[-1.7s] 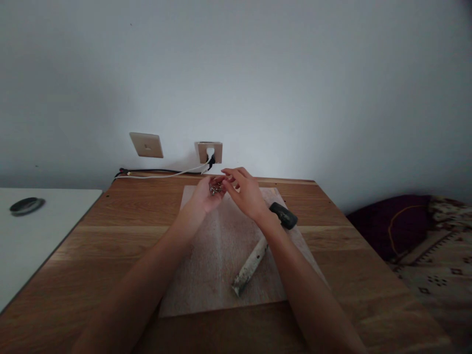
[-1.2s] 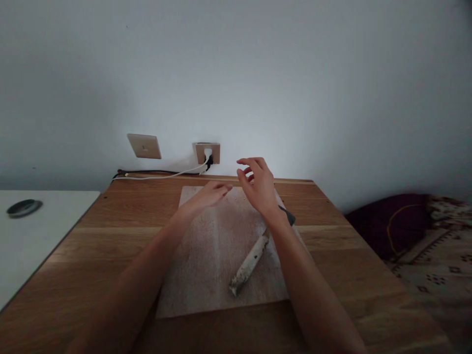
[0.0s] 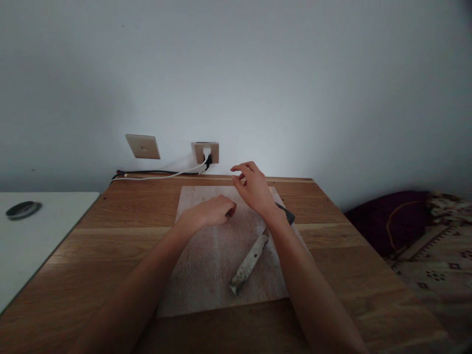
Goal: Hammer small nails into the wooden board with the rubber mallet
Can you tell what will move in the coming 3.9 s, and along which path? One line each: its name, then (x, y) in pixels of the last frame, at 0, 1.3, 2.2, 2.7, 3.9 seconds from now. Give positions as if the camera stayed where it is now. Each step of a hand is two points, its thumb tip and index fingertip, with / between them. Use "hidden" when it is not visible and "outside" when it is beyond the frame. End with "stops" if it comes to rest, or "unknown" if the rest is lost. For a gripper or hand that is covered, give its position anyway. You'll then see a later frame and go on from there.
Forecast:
left hand: (222, 217)/(229, 221) (227, 218)/(232, 223) (226, 216)/(233, 219) (229, 218)/(234, 214) (195, 314)/(201, 286)
right hand: (234, 176)/(229, 172) (233, 177)/(228, 173) (232, 178)/(227, 174) (234, 177)/(229, 173) (300, 283)/(296, 263)

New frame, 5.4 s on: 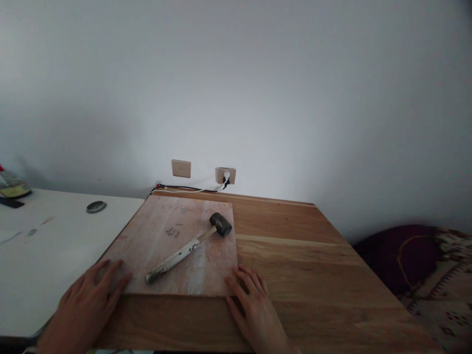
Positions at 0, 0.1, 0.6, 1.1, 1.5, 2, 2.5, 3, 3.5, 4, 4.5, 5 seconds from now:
light wooden board: (184, 242) (184, 242) (210, 246) (239, 252) (240, 252) (240, 252) (235, 253) (239, 244) stops
black rubber mallet with white handle: (189, 248) (188, 248) (225, 253) (256, 262) (255, 262) (287, 283) (283, 274) (281, 260) (279, 258) (278, 257) (288, 235) (287, 237)
bunch of small nails: (173, 231) (174, 231) (201, 226) (242, 237) (243, 236) (243, 236) (243, 236) (243, 236) (243, 236) (243, 236) (243, 236) hidden
right hand: (234, 296)/(224, 281) (232, 296)/(224, 281) (271, 284)/(267, 275) (301, 287)/(297, 277) (256, 258)/(253, 254) (276, 261)/(277, 250) (273, 252)/(272, 238) (269, 239)/(270, 234) unknown

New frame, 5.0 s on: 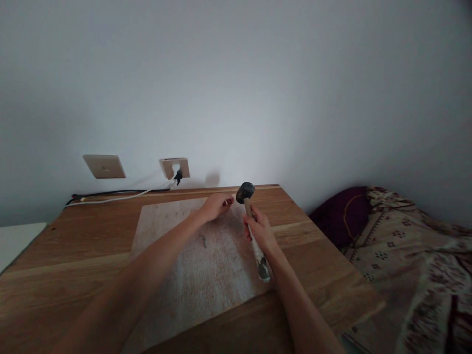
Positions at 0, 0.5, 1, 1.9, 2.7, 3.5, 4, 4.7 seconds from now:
black rubber mallet with white handle: (254, 231) (253, 233) (250, 233) (246, 235) (239, 232) (238, 233) (232, 232) (237, 230)
left hand: (227, 205)/(233, 205) (226, 204)/(229, 203) (226, 206)/(232, 199) (217, 211)/(217, 211) (218, 208)/(222, 197) (203, 216)/(206, 215) (207, 207)/(211, 203) (211, 209)/(211, 206)
right hand: (243, 216)/(245, 217) (242, 218)/(243, 217) (240, 219)/(238, 214) (235, 219)/(234, 214) (228, 220)/(226, 205) (226, 223)/(225, 207) (222, 219)/(219, 211) (226, 217)/(222, 211)

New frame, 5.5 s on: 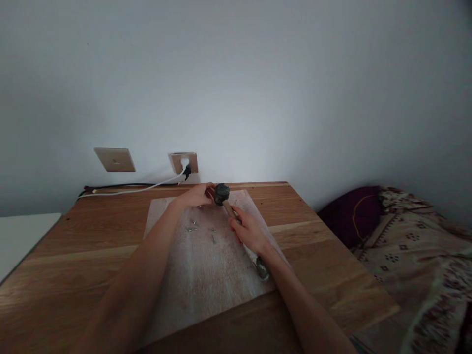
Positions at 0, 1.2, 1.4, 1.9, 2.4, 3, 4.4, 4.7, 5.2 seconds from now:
black rubber mallet with white handle: (240, 229) (239, 230) (239, 231) (236, 229) (231, 232) (237, 229) (220, 233) stops
left hand: (212, 204)/(219, 195) (204, 204)/(207, 206) (204, 204)/(208, 207) (209, 206)/(210, 198) (206, 206)/(211, 195) (205, 220)/(208, 220) unknown
right hand: (229, 218)/(223, 210) (226, 219)/(222, 214) (226, 219)/(221, 212) (224, 216)/(220, 209) (217, 219)/(213, 217) (226, 213)/(226, 215) (207, 222)/(204, 211) stops

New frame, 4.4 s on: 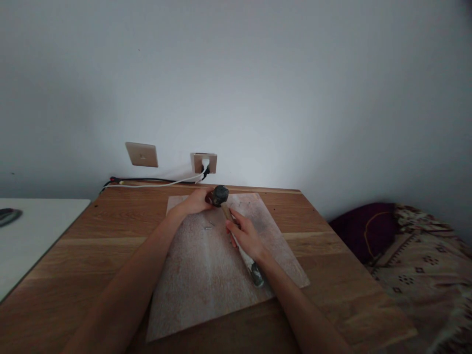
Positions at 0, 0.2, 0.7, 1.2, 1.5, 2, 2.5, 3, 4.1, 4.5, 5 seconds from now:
black rubber mallet with white handle: (237, 234) (237, 234) (238, 235) (255, 229) (251, 230) (244, 232) (240, 234) (233, 233) (236, 233) (235, 233) (225, 236)
right hand: (225, 221)/(221, 211) (225, 222)/(221, 211) (226, 222)/(221, 214) (249, 208)/(249, 213) (244, 210)/(243, 214) (235, 216)/(230, 212) (230, 219)/(225, 212) (219, 220)/(214, 215) (224, 219)/(221, 207) (223, 220)/(220, 208) (210, 223)/(206, 212)

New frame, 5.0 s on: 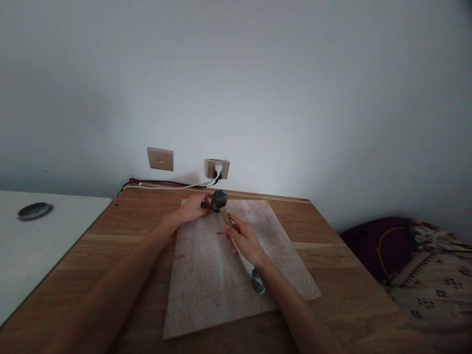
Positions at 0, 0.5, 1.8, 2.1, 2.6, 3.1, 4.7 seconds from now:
light wooden board: (232, 258) (232, 258) (232, 258) (232, 258) (232, 258) (232, 258) (302, 250)
black rubber mallet with white handle: (237, 241) (237, 241) (242, 240) (240, 240) (228, 240) (257, 257) (326, 259)
left hand: (211, 211)/(215, 199) (207, 215)/(210, 206) (199, 211)/(201, 214) (204, 212)/(207, 212) (204, 214)/(211, 202) (203, 211)/(204, 200) (272, 233)/(272, 224)
right hand: (223, 227)/(219, 216) (224, 228)/(221, 216) (230, 225)/(226, 214) (228, 227)/(224, 216) (214, 227)/(208, 219) (251, 233)/(248, 225) (368, 288)/(358, 273)

